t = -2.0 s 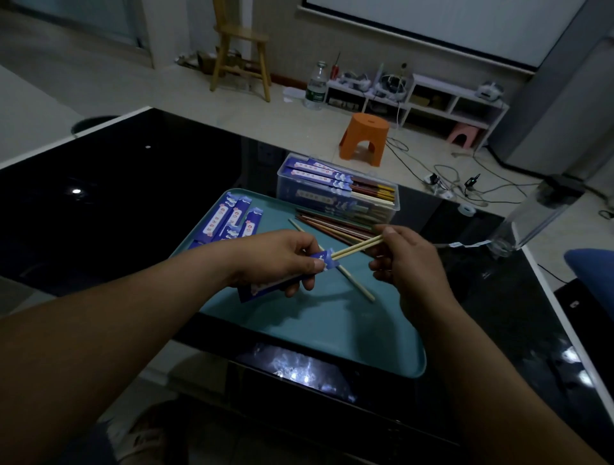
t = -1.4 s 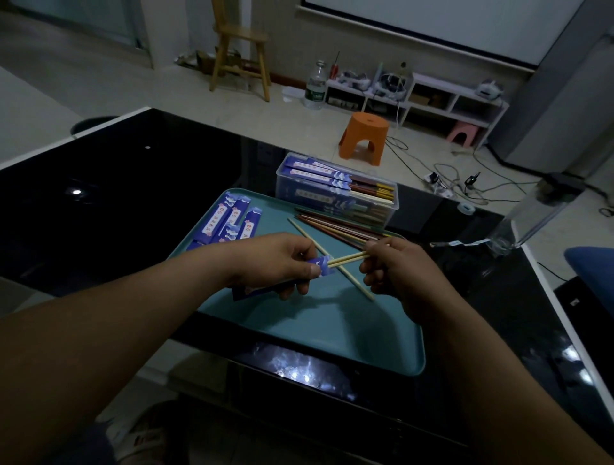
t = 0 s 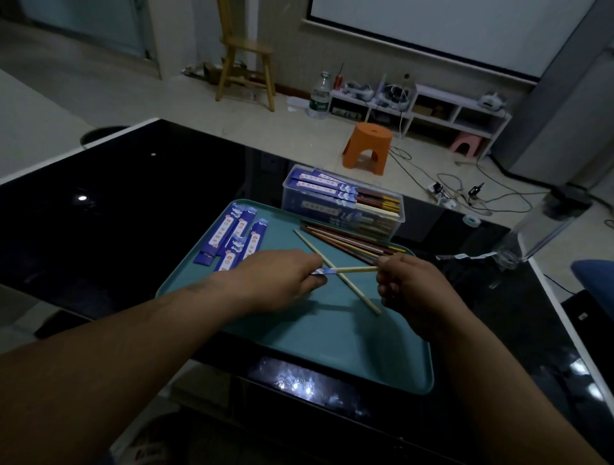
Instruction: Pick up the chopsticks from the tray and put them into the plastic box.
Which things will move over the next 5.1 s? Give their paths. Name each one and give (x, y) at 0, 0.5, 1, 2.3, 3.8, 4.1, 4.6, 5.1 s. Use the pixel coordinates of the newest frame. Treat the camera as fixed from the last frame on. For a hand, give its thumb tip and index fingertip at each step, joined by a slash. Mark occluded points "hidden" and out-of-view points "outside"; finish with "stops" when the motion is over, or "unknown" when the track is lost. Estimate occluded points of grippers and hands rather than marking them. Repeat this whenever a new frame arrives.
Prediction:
pair of cream chopsticks: (341, 270) (345, 257) (376, 231) (357, 183) (367, 188) stops
blue paper chopstick sleeve: (319, 272) (318, 257) (334, 224) (326, 172) stops
pair of brown yellow-ended chopsticks: hidden hidden hidden hidden (332, 239) (330, 260) (339, 277) (338, 278)
left hand: (326, 278)/(312, 278) (330, 262)/(327, 235) (297, 218)/(290, 208) (301, 216)/(296, 206) (291, 249)/(293, 239) (290, 254)/(292, 245) (280, 252)/(284, 244) (254, 243)/(257, 241)
right hand: (378, 261)/(372, 268) (386, 254)/(379, 255) (418, 233)/(414, 233) (393, 194)/(383, 196) (349, 252)/(355, 241) (345, 278)/(354, 259) (374, 284)/(371, 281) (360, 298)/(368, 302)

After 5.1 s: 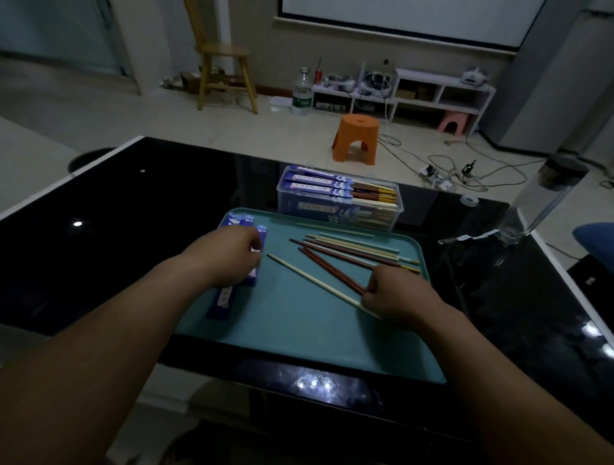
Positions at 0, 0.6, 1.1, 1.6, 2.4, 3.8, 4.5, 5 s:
pair of brown yellow-ended chopsticks: (343, 276) (343, 276) (345, 281) (341, 258) (337, 259) (405, 241) (441, 226) (437, 235)
blue paper chopstick sleeve: (225, 292) (230, 283) (266, 250) (276, 235) (255, 268) (273, 311) (326, 269) (327, 266)
left hand: (255, 252)/(258, 249) (247, 274)/(229, 252) (270, 260)/(258, 253) (287, 235)/(276, 231) (286, 243)/(291, 258) (317, 240)/(319, 269) (330, 273)/(331, 268) (333, 272)/(335, 264)
right hand: (368, 294)/(377, 297) (368, 294)/(371, 290) (361, 302)/(373, 302) (353, 271)/(355, 282) (339, 270)/(349, 273) (372, 237)/(388, 270) (390, 214)/(381, 242) (390, 216)/(379, 241)

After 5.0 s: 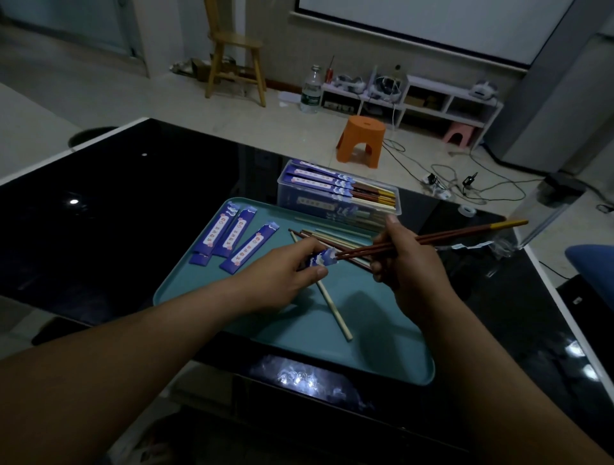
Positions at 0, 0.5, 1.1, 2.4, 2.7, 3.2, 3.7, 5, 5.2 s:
pair of brown yellow-ended chopsticks: (432, 239) (393, 247) (350, 263) (332, 267) (327, 260) (348, 234) (363, 186) (359, 190) (359, 190)
blue paper chopstick sleeve: (320, 259) (298, 297) (294, 297) (280, 293) (302, 263) (307, 226) (322, 175) (318, 179) (318, 179)
left hand: (326, 267)/(329, 260) (334, 273)/(329, 282) (332, 273)/(327, 282) (322, 271)/(313, 283) (318, 264)/(296, 270) (296, 214)/(294, 205) (276, 187)/(277, 188) (306, 238)/(304, 232) (305, 242)/(303, 237)
right hand: (387, 216)/(374, 240) (346, 233)/(341, 263) (361, 225)/(345, 263) (374, 234)/(350, 251) (368, 245)/(364, 253) (391, 243)/(389, 243) (404, 193)/(400, 195) (389, 265)/(384, 266) (388, 269)/(392, 277)

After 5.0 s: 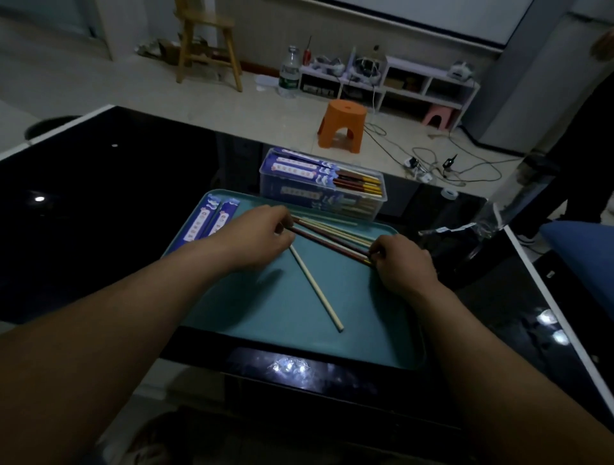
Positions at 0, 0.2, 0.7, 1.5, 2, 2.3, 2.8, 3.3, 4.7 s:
pair of brown yellow-ended chopsticks: (343, 246) (347, 249) (322, 256) (375, 253) (388, 254) (395, 256) (398, 259) (399, 264) (420, 260)
blue paper chopstick sleeve: (235, 240) (235, 240) (235, 240) (235, 240) (244, 234) (254, 226) (292, 242) (297, 274) (299, 265)
left hand: (293, 230)/(291, 224) (292, 234)/(290, 229) (287, 233)/(284, 227) (329, 244)/(316, 267) (242, 240)/(233, 235) (245, 239)/(236, 228) (285, 243)/(280, 249) (294, 281)/(285, 271) (306, 270)/(287, 274)
right hand: (377, 253)/(372, 254) (376, 257)/(380, 265) (356, 260)/(362, 265) (346, 223)/(333, 241) (347, 216)/(350, 246) (338, 218)/(344, 245) (330, 235)/(332, 258) (333, 244)/(335, 266) (373, 215)/(363, 233)

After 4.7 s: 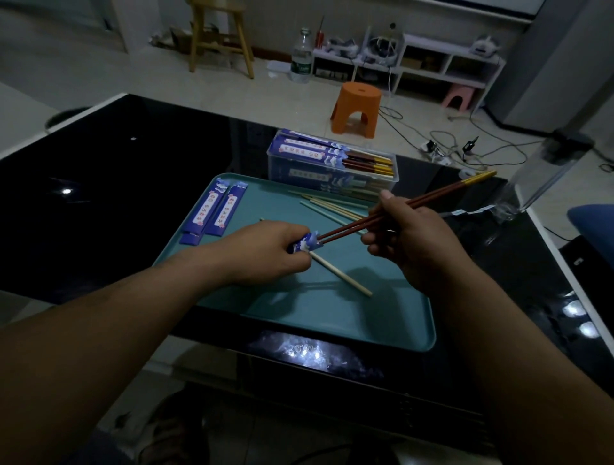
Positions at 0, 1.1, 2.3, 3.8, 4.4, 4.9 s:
pair of brown yellow-ended chopsticks: (408, 205) (331, 238) (348, 226) (349, 163) stops
blue paper chopstick sleeve: (303, 244) (270, 268) (304, 222) (306, 153) stops
left hand: (312, 249)/(293, 253) (314, 246)/(304, 263) (284, 211)/(278, 228) (251, 176)/(254, 171) (253, 178)/(253, 174) (228, 168)/(229, 166)
right hand: (381, 192)/(370, 211) (376, 204)/(366, 214) (400, 226)/(389, 224) (391, 150)/(393, 155) (354, 220)/(363, 220) (352, 224)/(360, 215)

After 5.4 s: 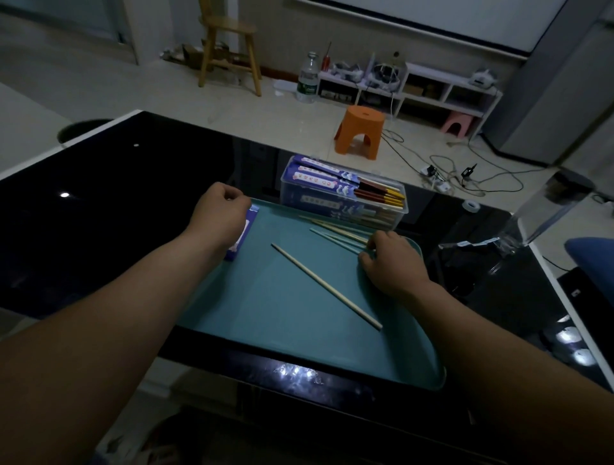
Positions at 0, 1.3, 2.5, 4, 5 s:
pair of mint green chopsticks: (345, 243) (372, 284) (352, 281) (379, 270) (426, 240)
blue paper chopstick sleeve: (242, 232) (261, 238) (302, 238) (318, 251) (301, 286)
left hand: (244, 198)/(245, 198) (248, 250)/(245, 241) (304, 252)/(302, 255) (327, 255)/(310, 258) (337, 273)/(327, 281)
right hand: (361, 252)/(369, 250) (384, 299)/(389, 294) (357, 283)/(368, 289) (371, 236)/(366, 264) (437, 207)/(413, 228)

